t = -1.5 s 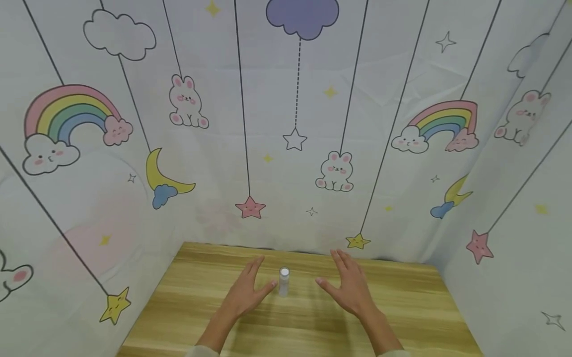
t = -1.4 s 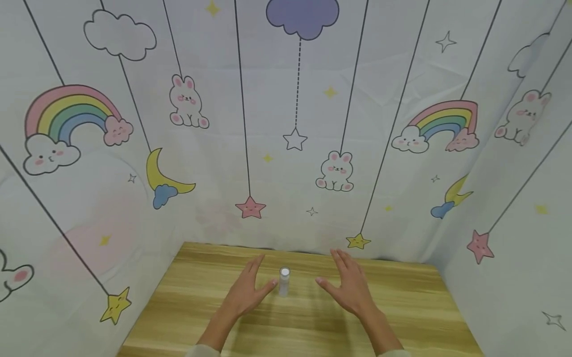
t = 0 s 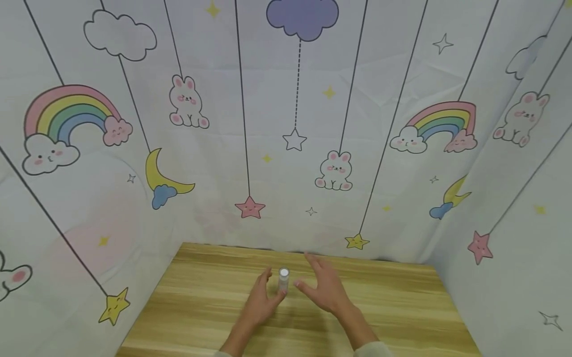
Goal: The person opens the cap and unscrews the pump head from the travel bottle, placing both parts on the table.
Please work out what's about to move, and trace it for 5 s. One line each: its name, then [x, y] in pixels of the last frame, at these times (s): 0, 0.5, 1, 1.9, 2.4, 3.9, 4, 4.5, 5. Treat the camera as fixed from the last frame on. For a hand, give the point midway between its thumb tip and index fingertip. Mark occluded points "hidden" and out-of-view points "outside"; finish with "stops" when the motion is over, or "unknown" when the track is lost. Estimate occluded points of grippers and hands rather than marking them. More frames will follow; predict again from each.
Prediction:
right hand: [295, 265] [286, 269] [282, 272] [278, 271] [279, 273] [276, 278] stops

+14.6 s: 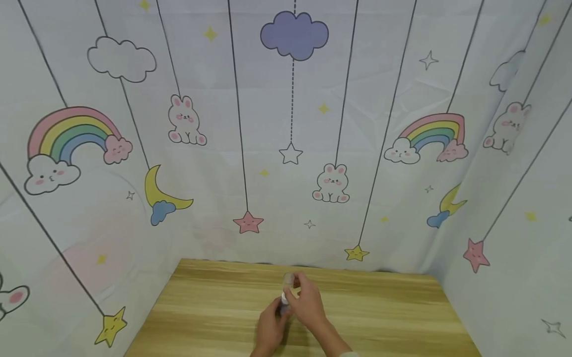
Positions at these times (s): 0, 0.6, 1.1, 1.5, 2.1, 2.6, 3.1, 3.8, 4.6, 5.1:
clear plastic cap: [290, 280] [295, 281] [298, 281] [300, 282] [302, 283] [306, 283] [308, 285] [309, 289] [307, 301] [305, 306]
right hand: [282, 279] [287, 282] [290, 281] [292, 282] [295, 283] [298, 283] [300, 285] [301, 288] [300, 301] [298, 306]

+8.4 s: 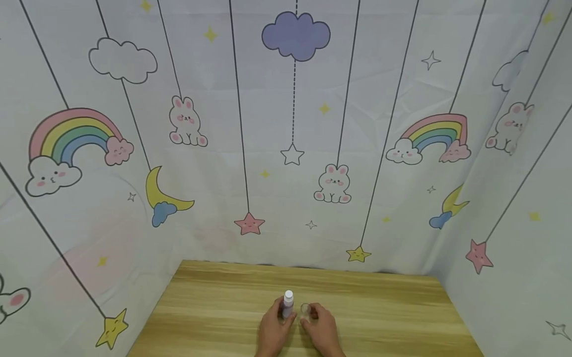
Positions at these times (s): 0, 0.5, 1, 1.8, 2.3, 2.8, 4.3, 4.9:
right hand: [299, 310] [299, 311] [299, 312] [300, 311] [301, 302] [288, 289] [280, 297] [280, 297]

